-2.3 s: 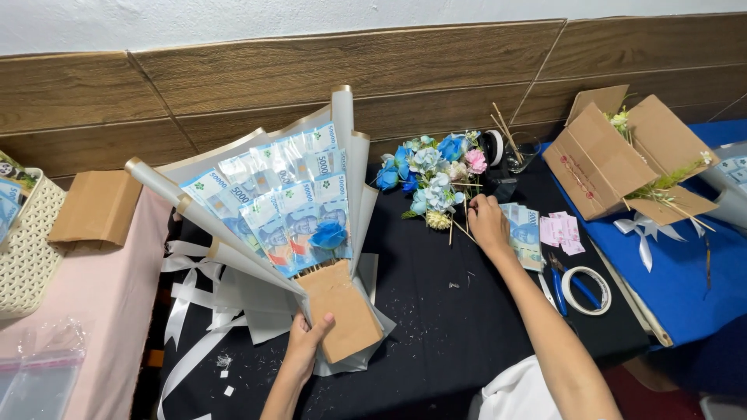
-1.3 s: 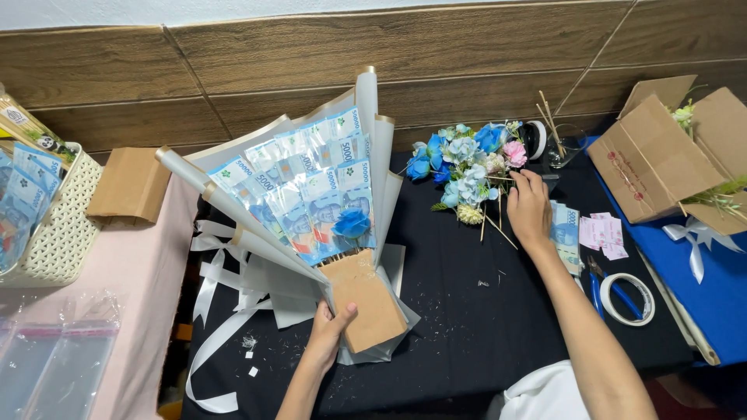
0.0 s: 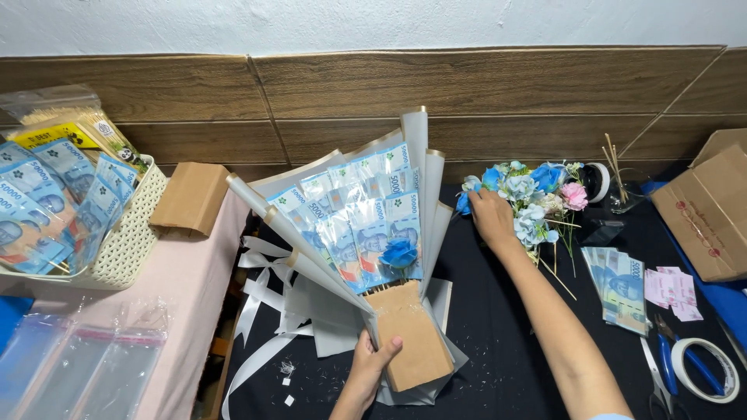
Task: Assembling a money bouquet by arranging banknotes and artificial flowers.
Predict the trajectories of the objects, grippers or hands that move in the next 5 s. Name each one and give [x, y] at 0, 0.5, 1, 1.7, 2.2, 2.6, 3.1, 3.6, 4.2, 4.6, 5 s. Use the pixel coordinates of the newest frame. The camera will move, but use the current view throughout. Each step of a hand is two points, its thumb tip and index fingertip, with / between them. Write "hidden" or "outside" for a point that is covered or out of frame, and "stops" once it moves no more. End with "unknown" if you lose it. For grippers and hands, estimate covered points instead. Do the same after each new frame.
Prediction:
money bouquet in white wrapping: [368, 257] [370, 255] [375, 290] [423, 289] [437, 283] stops
blue artificial rose: [473, 187] [495, 203] [564, 276] [466, 275] [434, 281] [429, 280] [424, 279] [419, 288] [419, 298] [418, 310] [419, 315]
left hand: [399, 337]/[386, 322] [403, 338]/[390, 320] [413, 368]/[393, 351] [458, 403]/[409, 357] [465, 413]/[419, 354] [459, 408]/[418, 352] [460, 409]/[422, 354] [461, 405]/[423, 352] [467, 410]/[425, 353] stops
right hand: [479, 202]/[475, 199] [501, 219]/[492, 212] [540, 295]/[536, 284] [442, 299]/[437, 296] [420, 312]/[421, 307] [419, 315]/[418, 308] [421, 317]/[416, 317] [423, 327]/[418, 330] [418, 325]/[418, 327] [421, 334]/[418, 338] [421, 339]/[420, 343]

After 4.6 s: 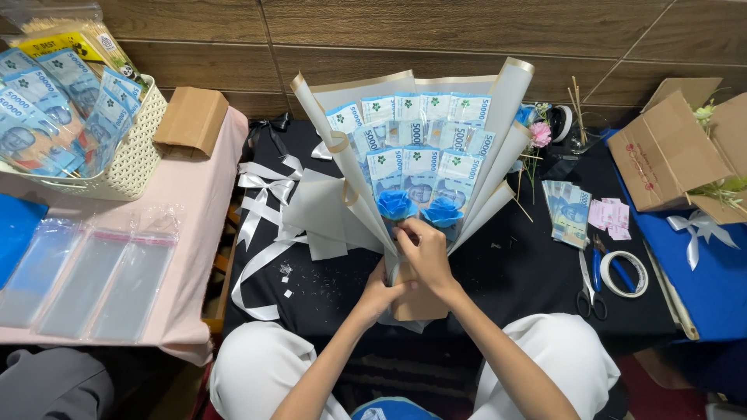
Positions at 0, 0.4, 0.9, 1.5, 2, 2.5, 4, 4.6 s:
money bouquet in white wrapping: [414, 190] [414, 189] [416, 188] [412, 187] [405, 187] [403, 175] [369, 171] [372, 171]
blue artificial rose: [394, 205] [394, 210] [399, 207] [395, 212] [391, 211] [386, 203] [358, 193] [359, 193]
left hand: [429, 279]/[399, 247] [429, 279]/[399, 247] [434, 279]/[400, 248] [425, 275]/[398, 244] [426, 274]/[397, 244] [420, 267]/[381, 241] [387, 249]/[373, 236] [390, 251]/[376, 237]
right hand: [396, 229]/[394, 232] [396, 233]/[395, 237] [395, 227]/[398, 234] [398, 231]/[399, 240] [394, 232]/[395, 240] [429, 225]/[424, 229] [520, 176]/[520, 175] [486, 161]/[486, 152]

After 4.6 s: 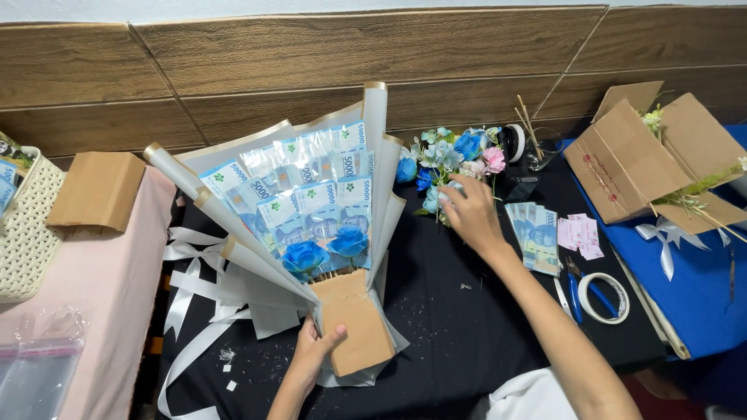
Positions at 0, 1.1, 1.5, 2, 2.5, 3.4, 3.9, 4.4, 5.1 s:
blue artificial rose: [405, 169] [405, 169] [405, 169] [405, 169] [405, 169] [405, 169] [405, 169] [405, 169] [413, 151]
pale blue hydrangea sprig: [444, 197] [479, 207] [504, 174] [516, 182] [483, 180] [507, 188] stops
right hand: [442, 200]/[440, 190] [487, 194]/[481, 182] [519, 179]/[517, 158] [526, 190]/[525, 170] [498, 177]/[485, 158] [482, 198]/[468, 187] [455, 211]/[471, 200] [465, 205]/[468, 205] [469, 188]/[466, 194]

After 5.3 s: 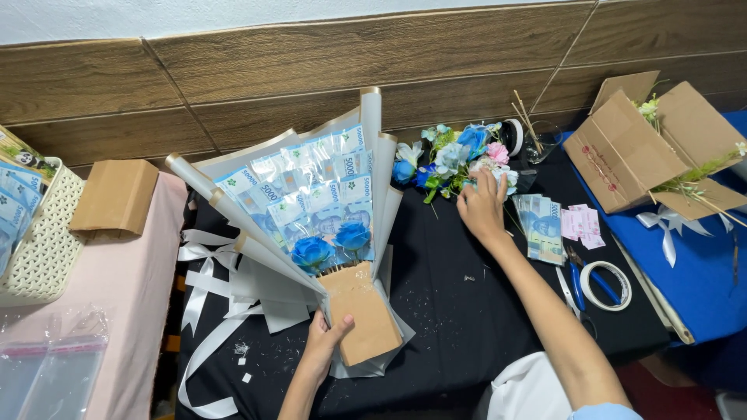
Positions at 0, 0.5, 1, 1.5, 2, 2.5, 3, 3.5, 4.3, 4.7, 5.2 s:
blue artificial rose: [403, 171] [403, 171] [403, 171] [434, 138] [446, 126] [454, 116] [481, 95] [476, 148] [470, 138] [461, 138] [494, 91]
dark blue artificial flower: [425, 176] [425, 176] [425, 176] [443, 157] [447, 152] [448, 152] [411, 197] stops
right hand: [461, 194]/[466, 199] [447, 192]/[442, 187] [438, 189]/[444, 186] [458, 172]/[468, 179] [463, 166]/[466, 176] [474, 164]/[468, 170] [472, 146]/[471, 152] [463, 200]/[462, 206] [476, 156]/[470, 156] [465, 156]/[477, 145] [496, 107]/[494, 109]

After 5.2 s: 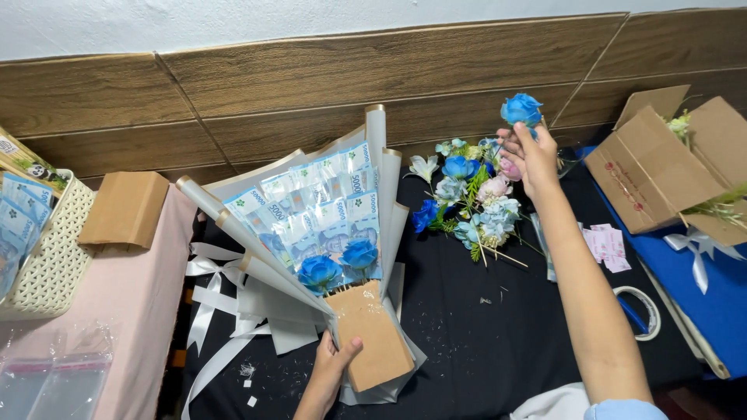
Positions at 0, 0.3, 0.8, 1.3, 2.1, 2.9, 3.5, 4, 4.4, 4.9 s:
money bouquet in white wrapping: [328, 245] [334, 248] [352, 257] [359, 256] [361, 251] [359, 252] [361, 253] stops
blue artificial rose: [319, 272] [324, 271] [338, 280] [342, 282] [352, 281] [349, 283] [347, 285] [348, 288] stops
blue artificial rose: [521, 111] [480, 189] [461, 241] [366, 267] [394, 260] [386, 264] [380, 264] stops
left hand: [360, 335]/[349, 318] [365, 342]/[352, 317] [389, 360]/[347, 326] [396, 358]/[358, 328] [397, 357]/[355, 325] [395, 359]/[351, 324] [398, 363]/[355, 323] [401, 369]/[354, 323] [401, 371]/[354, 322] [403, 380]/[357, 319]
right hand: [518, 124]/[516, 126] [486, 205]/[478, 207] [454, 277]/[445, 266] [360, 297]/[358, 292] [388, 278]/[392, 288] [380, 286]/[386, 292] [379, 287]/[384, 291] [384, 291]/[390, 295] [382, 292]/[388, 297] [385, 293]/[391, 302]

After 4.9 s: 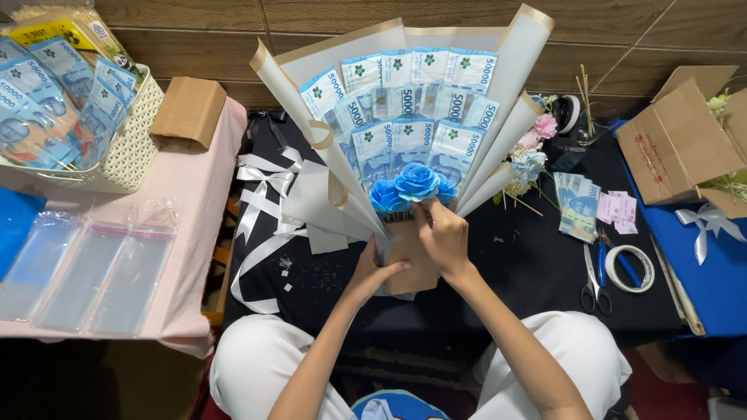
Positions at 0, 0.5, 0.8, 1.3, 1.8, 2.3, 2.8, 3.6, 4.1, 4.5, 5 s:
right hand: [415, 205]/[420, 212] [416, 209]/[421, 216] [417, 211]/[424, 221] [415, 219]/[419, 225] [403, 237]/[402, 231] [395, 243]/[400, 209] [398, 240]/[396, 186] [422, 201]/[414, 193] [419, 202]/[412, 198] [453, 193]/[448, 168] [428, 202]/[433, 168]

